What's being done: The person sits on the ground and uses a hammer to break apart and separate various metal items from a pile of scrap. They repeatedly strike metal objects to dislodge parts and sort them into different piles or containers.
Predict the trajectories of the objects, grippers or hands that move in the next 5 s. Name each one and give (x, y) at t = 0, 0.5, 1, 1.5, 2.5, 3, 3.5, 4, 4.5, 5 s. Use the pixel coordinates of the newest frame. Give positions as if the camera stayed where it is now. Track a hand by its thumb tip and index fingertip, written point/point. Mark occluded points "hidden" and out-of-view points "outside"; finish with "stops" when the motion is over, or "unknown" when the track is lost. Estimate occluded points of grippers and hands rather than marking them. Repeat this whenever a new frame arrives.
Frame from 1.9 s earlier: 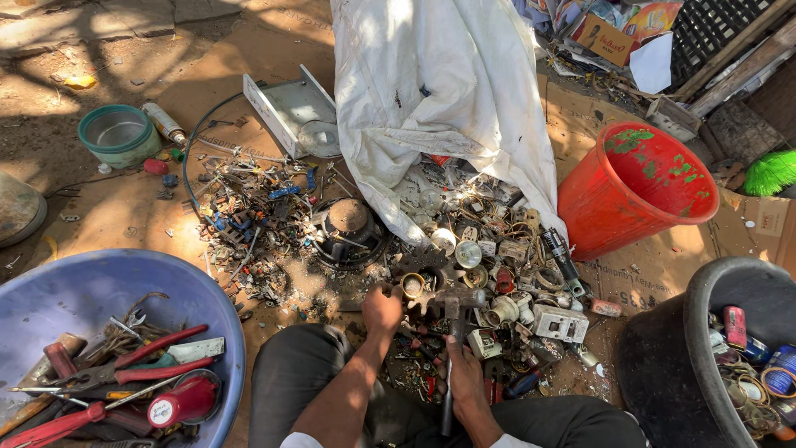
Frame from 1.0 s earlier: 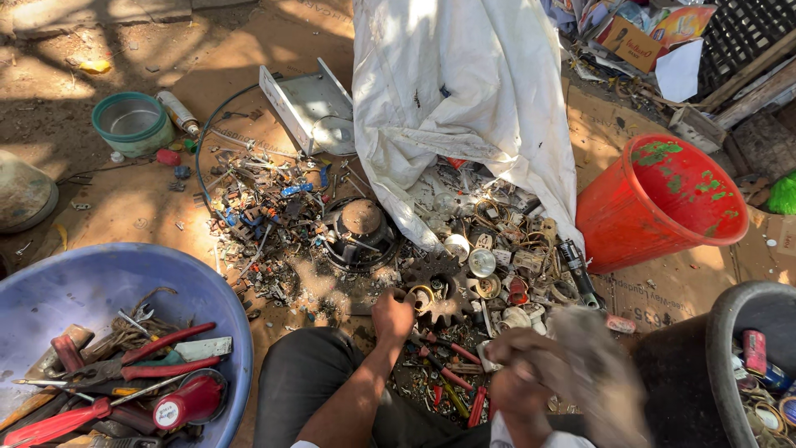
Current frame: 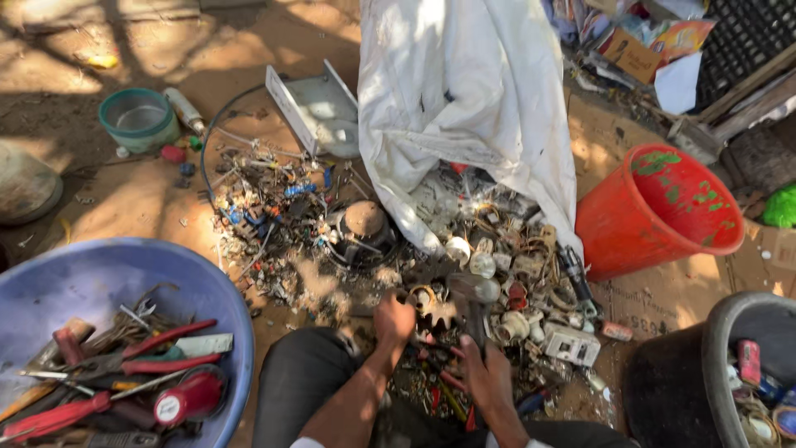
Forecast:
metal hammer with dark handle: (474, 324) (451, 322) (525, 334) (469, 329) (497, 321) (454, 328) (482, 339) (514, 344) (496, 309) (504, 339)
round brass ring fitting: (422, 299) (419, 295) (418, 294) (421, 300) (421, 300) (420, 304) (415, 294) (418, 294) (425, 280) (419, 288)
left hand: (410, 300)/(403, 295) (410, 299)/(406, 295) (412, 297)/(404, 292) (414, 295)/(406, 287) (410, 303)/(411, 282) (409, 309)/(395, 284) (411, 292)/(401, 289) (408, 298)/(407, 291) (413, 285)/(401, 273) (407, 288)/(408, 284)
right hand: (468, 336)/(466, 352) (444, 336)/(448, 355) (504, 350)/(491, 353) (467, 338)/(460, 349) (488, 334)/(480, 344) (448, 336)/(450, 357) (478, 352)/(467, 370) (486, 342)/(479, 326) (487, 326)/(478, 336) (498, 355)/(483, 364)

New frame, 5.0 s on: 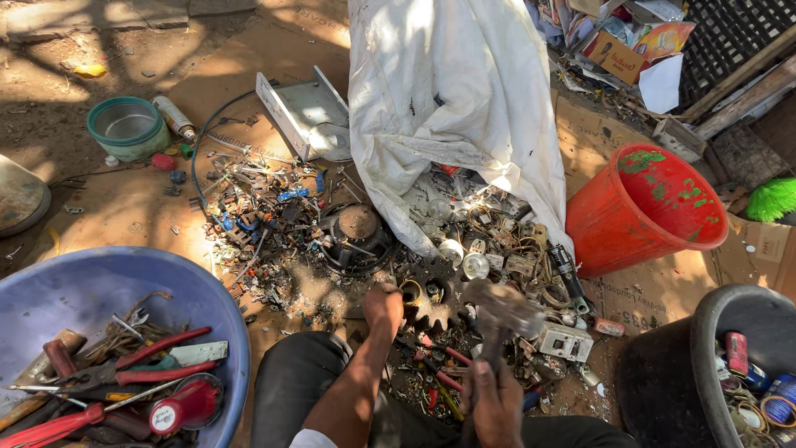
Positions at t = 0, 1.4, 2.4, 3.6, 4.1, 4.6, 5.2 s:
metal hammer with dark handle: (493, 342) (479, 318) (573, 361) (460, 333) (452, 354) stops
round brass ring fitting: (409, 292) (412, 292) (415, 299) (412, 292) (426, 350) (410, 369) (438, 364)
left hand: (397, 293)/(398, 289) (397, 297)/(393, 289) (399, 301)/(399, 297) (395, 301)/(388, 285) (407, 348)/(420, 323) (398, 358)/(411, 352) (415, 344)/(418, 336)
right hand: (487, 359)/(473, 367) (474, 338)/(470, 356) (493, 337)/(485, 324) (456, 350)/(452, 367) (438, 371)/(455, 335) (446, 392)/(446, 385) (458, 367)/(449, 357)

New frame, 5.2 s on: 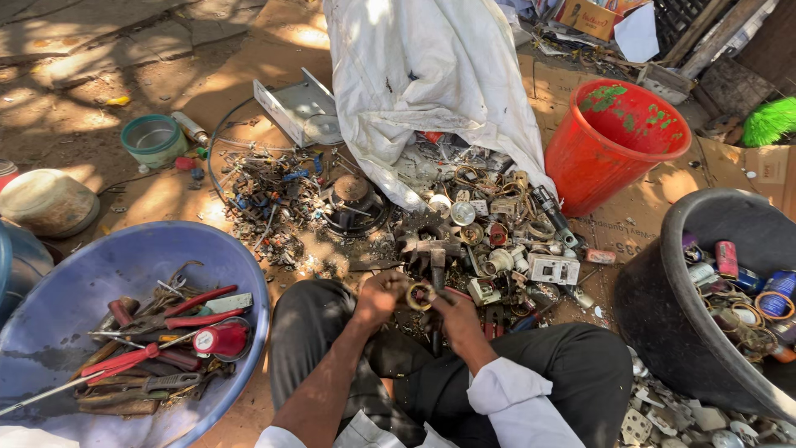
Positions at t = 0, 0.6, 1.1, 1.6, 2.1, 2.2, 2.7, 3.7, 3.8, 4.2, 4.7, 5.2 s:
round brass ring fitting: (420, 296) (667, 248) hidden hidden hidden hidden hidden hidden hidden hidden hidden hidden
small ribbed silver metal piece: hidden hidden hidden (508, 221) (415, 282) (409, 278) (364, 261) (387, 263) stops
red-handled cutting pliers: (429, 302) (429, 302) (429, 302) (429, 302) (429, 302) (429, 302) (429, 302) (425, 300) (411, 307) (405, 305) (406, 302) (410, 294)
left hand: (400, 283)/(402, 278) (391, 278)/(394, 279) (400, 270)/(391, 295) (407, 265)/(400, 281) (413, 278)/(412, 277) (405, 274)/(406, 277) (372, 256)/(362, 249) (379, 252)/(377, 256) (376, 251)/(375, 254) (379, 249)/(377, 251) (383, 248)/(380, 253) (385, 253)/(379, 260)
right hand: (435, 293)/(430, 289) (569, 251)/(568, 250) (499, 223)/(510, 220) (516, 227)/(518, 226) (448, 289)/(448, 284) (446, 299)/(450, 294) (427, 312)/(425, 303) (426, 319)/(423, 298) (415, 330)/(408, 307) (407, 330)/(400, 314) (406, 326)/(399, 313) (406, 320)/(413, 301)

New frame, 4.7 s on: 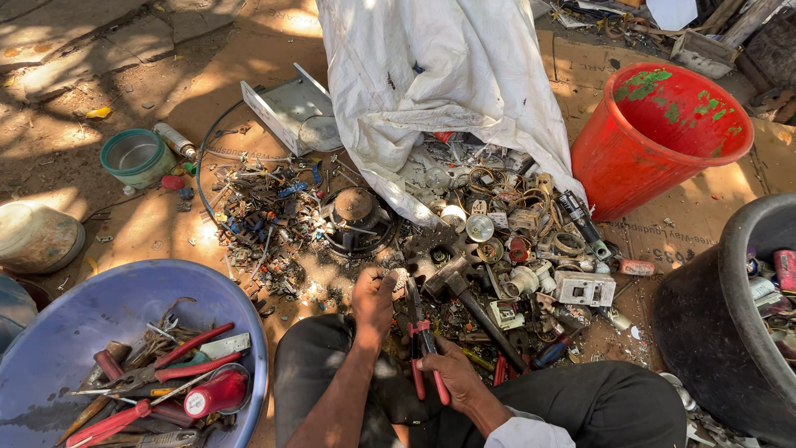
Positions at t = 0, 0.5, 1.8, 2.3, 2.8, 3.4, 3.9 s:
red-handled cutting pliers: (422, 332) (425, 322) (435, 327) (435, 327) (437, 326) (430, 334) (441, 315)
right hand: (422, 363)/(414, 345) (422, 354)/(429, 331) (442, 363)/(438, 353) (442, 366)/(438, 355) (444, 365)/(439, 355) (438, 367)/(430, 352) (439, 349)/(445, 322)

